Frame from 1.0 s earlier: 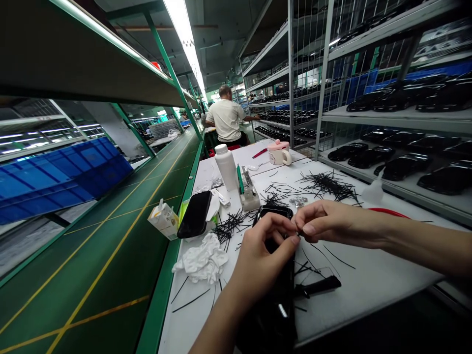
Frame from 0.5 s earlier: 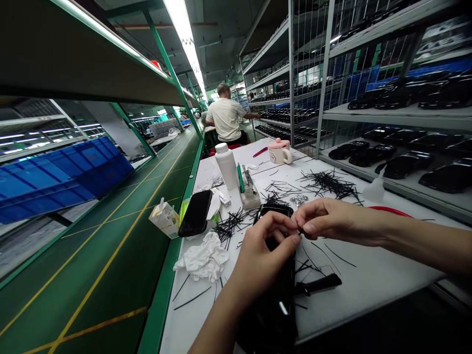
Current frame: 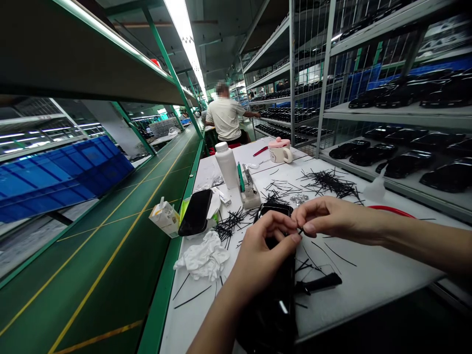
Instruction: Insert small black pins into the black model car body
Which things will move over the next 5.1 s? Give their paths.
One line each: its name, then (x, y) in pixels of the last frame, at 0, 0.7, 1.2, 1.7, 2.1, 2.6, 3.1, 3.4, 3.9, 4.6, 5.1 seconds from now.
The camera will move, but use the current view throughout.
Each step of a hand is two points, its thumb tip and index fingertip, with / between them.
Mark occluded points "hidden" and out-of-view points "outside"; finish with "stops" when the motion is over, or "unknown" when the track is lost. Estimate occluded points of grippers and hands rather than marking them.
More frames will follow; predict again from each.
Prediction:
small thin black pin: (301, 231) (301, 231) (301, 232) (298, 232) (293, 234) (302, 233) (301, 235) (307, 219) (317, 226) (308, 244) (301, 249)
left hand: (302, 235)/(296, 231) (304, 235)/(296, 231) (304, 234)/(296, 231) (302, 235)/(291, 232) (305, 242)/(286, 233) (298, 250)/(294, 233) (289, 250)/(293, 243) (288, 245)/(285, 237) (286, 248)/(284, 233) (275, 233)/(273, 224) (276, 232)/(275, 226)
right hand: (302, 235)/(300, 231) (302, 234)/(301, 230) (302, 235)/(299, 232) (299, 236)/(298, 230) (293, 232)/(299, 237) (303, 229)/(309, 235) (307, 226)/(315, 232) (300, 248)/(294, 238) (304, 246)/(306, 251) (298, 264)/(300, 268) (295, 268)/(297, 273)

